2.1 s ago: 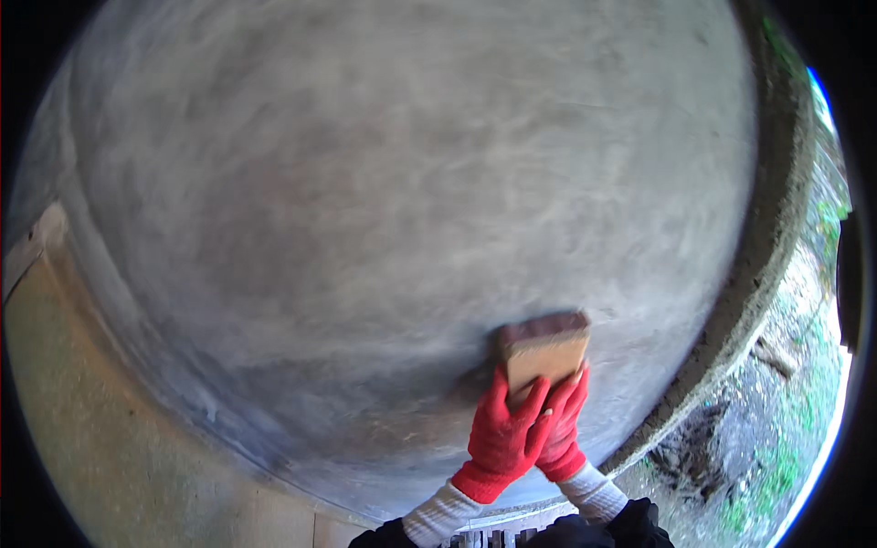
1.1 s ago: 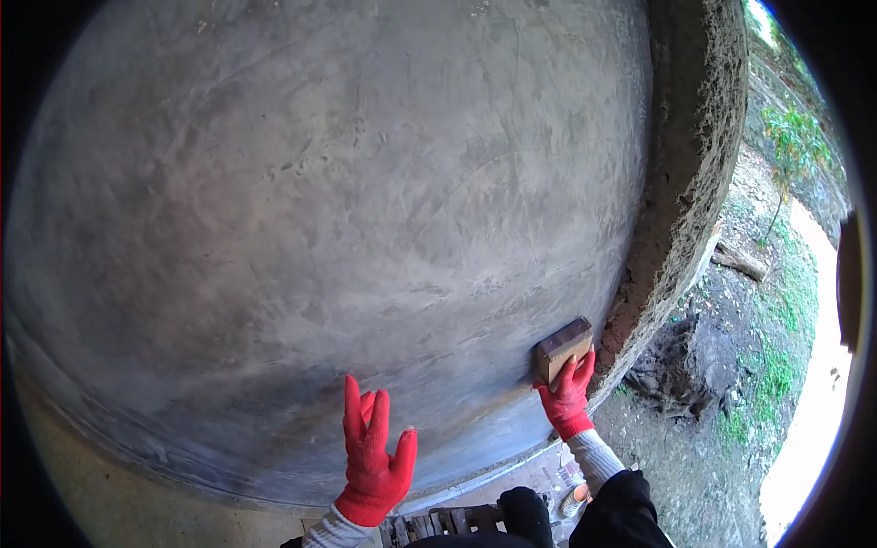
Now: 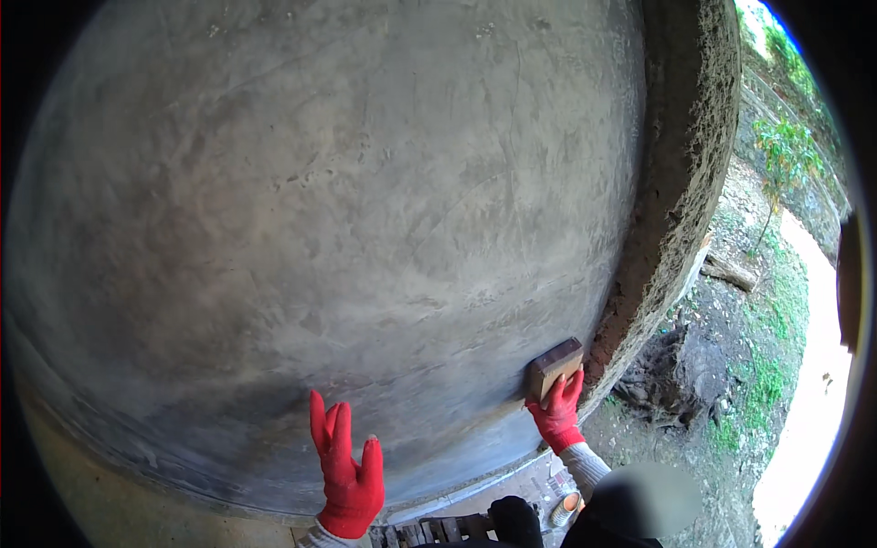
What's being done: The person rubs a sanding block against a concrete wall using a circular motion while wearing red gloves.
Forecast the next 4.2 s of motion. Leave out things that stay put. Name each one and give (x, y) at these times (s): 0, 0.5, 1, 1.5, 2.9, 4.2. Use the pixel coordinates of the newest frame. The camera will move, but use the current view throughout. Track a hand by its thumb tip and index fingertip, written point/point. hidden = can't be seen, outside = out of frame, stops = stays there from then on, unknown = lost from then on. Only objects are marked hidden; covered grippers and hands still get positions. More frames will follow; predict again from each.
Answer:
wooden sanding block: (555, 370) (564, 351) (582, 307) (599, 255) (561, 348) (603, 254)
left hand: (367, 440)/(340, 399) (365, 442)/(334, 401) (360, 440)/(330, 399) (356, 438)/(327, 397) (351, 440)/(319, 400) (352, 436)/(319, 396)
right hand: (530, 385)/(568, 361) (534, 375)/(576, 349) (542, 340)/(590, 313) (555, 302)/(609, 268) (537, 369)/(576, 342) (563, 292)/(618, 252)

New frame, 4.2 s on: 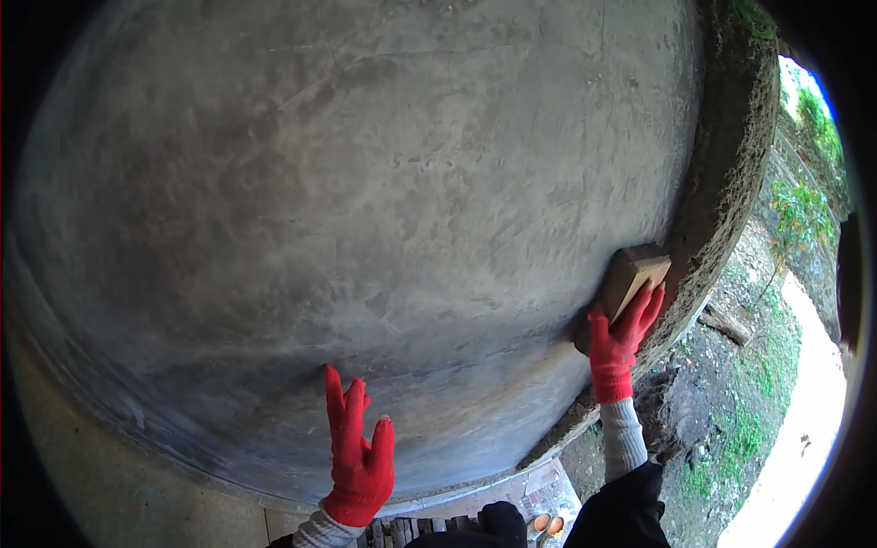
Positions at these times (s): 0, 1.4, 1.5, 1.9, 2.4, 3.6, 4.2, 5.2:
wooden sanding block: (630, 288) (500, 402) (512, 363) (470, 414) (426, 424) (318, 384) (238, 357) (184, 352)
left hand: (381, 422)/(358, 377) (382, 424)/(352, 380) (376, 427)/(344, 382) (357, 427)/(324, 386) (367, 452)/(347, 424) (349, 404)/(294, 398) (274, 378)/(220, 376) (228, 377)/(166, 369)
right hand: (588, 317)/(644, 288) (471, 415)/(515, 400) (474, 389)/(525, 367) (445, 434)/(471, 416) (418, 441)/(421, 424) (412, 429)/(390, 404) (418, 423)/(389, 401) (403, 398)/(366, 378)

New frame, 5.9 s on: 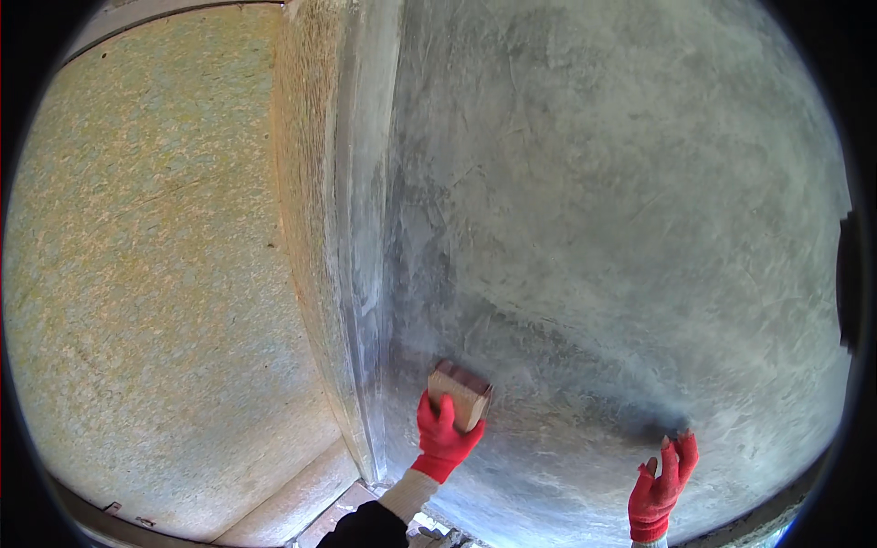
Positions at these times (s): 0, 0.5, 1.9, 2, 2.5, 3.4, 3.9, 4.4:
wooden sanding block: (459, 393) (447, 372) (424, 272) (425, 288) (427, 265) (517, 362) (661, 466) (680, 526)
left hand: (477, 403)/(442, 373) (472, 395)/(437, 368) (450, 322)/(409, 277) (451, 331)/(411, 290) (451, 315)/(411, 267) (532, 397)/(502, 360) (631, 510)/(655, 484) (648, 518)/(677, 488)
right hand: (656, 465)/(666, 438) (668, 460)/(680, 433) (661, 455)/(672, 434) (661, 455)/(673, 434) (657, 457)/(669, 435) (605, 491)/(619, 474) (621, 490)/(667, 487) (651, 525)/(691, 533)

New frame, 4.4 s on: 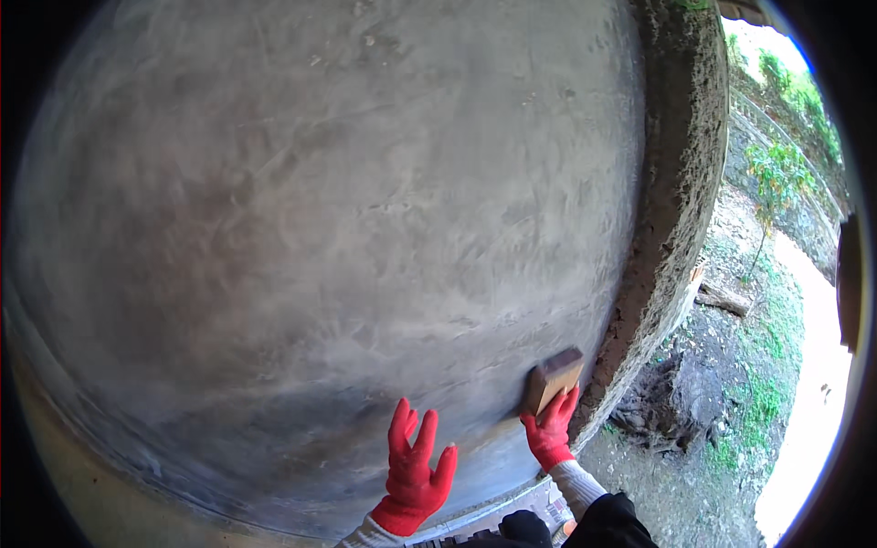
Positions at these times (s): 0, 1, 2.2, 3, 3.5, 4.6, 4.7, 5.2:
wooden sanding block: (554, 381) (603, 274) (586, 326) (559, 391) (560, 393) (564, 386) (559, 398) (566, 374)
left hand: (449, 448)/(431, 412) (398, 458)/(377, 420) (385, 457)/(359, 415) (381, 458)/(353, 419) (380, 458)/(351, 419) (372, 463)/(347, 422) stops
right hand: (526, 405)/(570, 377) (567, 312)/(616, 280) (553, 358)/(598, 329) (538, 412)/(572, 384) (535, 413)/(573, 385) (539, 406)/(574, 377) (538, 418)/(570, 389) (537, 395)/(578, 366)

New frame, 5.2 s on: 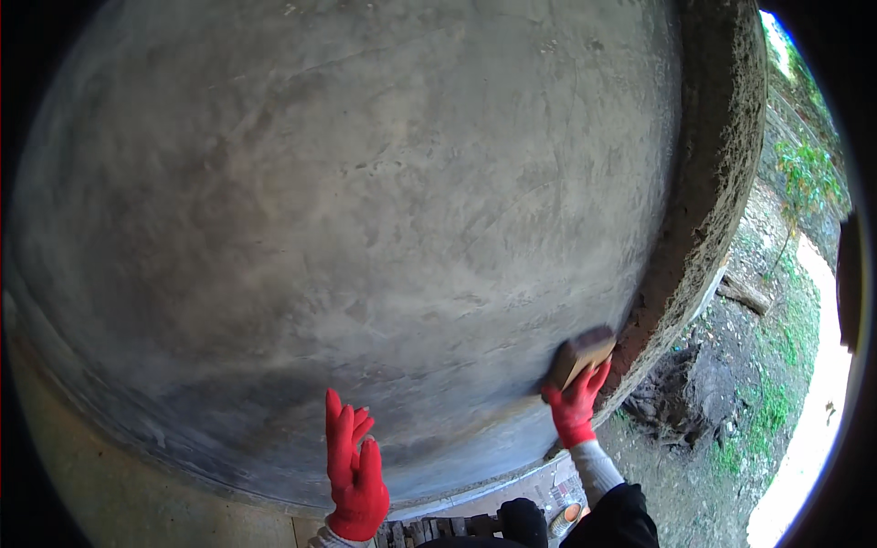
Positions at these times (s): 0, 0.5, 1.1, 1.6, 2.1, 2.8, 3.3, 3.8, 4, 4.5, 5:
wooden sanding block: (581, 359) (578, 327) (542, 354) (531, 335) (509, 332) (468, 407) (446, 397) (408, 377) (411, 421) (373, 418) (367, 415)
left hand: (367, 444)/(345, 403) (370, 443)/(349, 404) (365, 442)/(339, 403) (361, 442)/(334, 406) (355, 443)/(329, 407) (355, 445)/(327, 409) (351, 445)/(324, 411) (364, 444)/(339, 418) (396, 454)/(372, 431) (403, 446)/(364, 430) (390, 432)/(346, 430)
right hand: (550, 377)/(595, 352) (542, 355)/(594, 329) (510, 383)/(559, 359) (491, 374)/(543, 346) (469, 376)/(514, 344) (454, 423)/(469, 411) (429, 424)/(437, 409) (396, 417)/(395, 397) (412, 440)/(403, 426) (399, 435)/(366, 424) (389, 441)/(351, 420)

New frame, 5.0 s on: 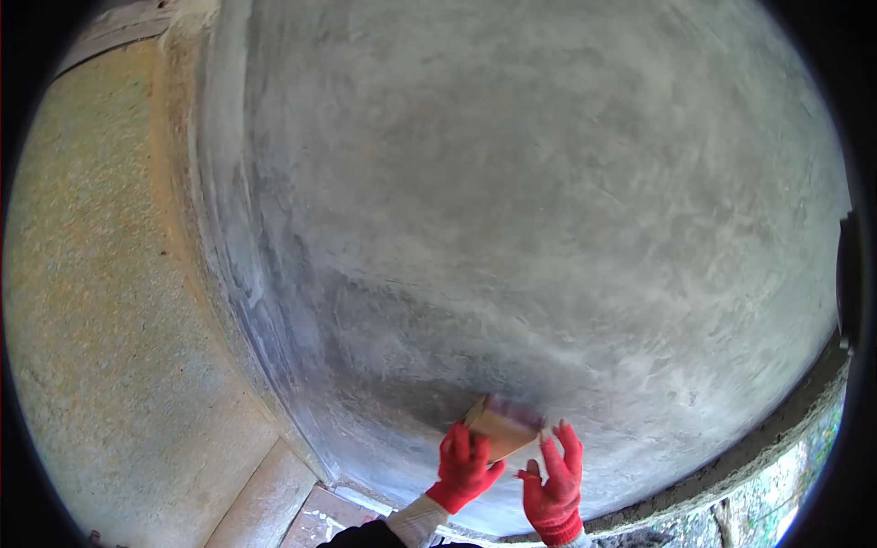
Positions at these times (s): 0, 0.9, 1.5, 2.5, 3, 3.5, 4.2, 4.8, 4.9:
wooden sanding block: (503, 426) (454, 343) (407, 368) (368, 302) (342, 315) (328, 348) (325, 307) (300, 308) (306, 358)
left hand: (501, 450)/(482, 429) (468, 379)/(433, 354) (422, 389)/(390, 371) (390, 345)/(341, 311) (370, 348)/(323, 318) (360, 372)/(316, 347) (354, 342)/(308, 314) (334, 334)/(288, 305) (343, 373)/(299, 352)
right hand: (534, 463)/(543, 431) (554, 461)/(551, 435) (541, 458)/(540, 435) (552, 466)/(541, 439) (552, 466)/(539, 441) (531, 469)/(524, 447) (531, 465)/(520, 444) (522, 471)/(510, 451) (516, 473)/(503, 455)

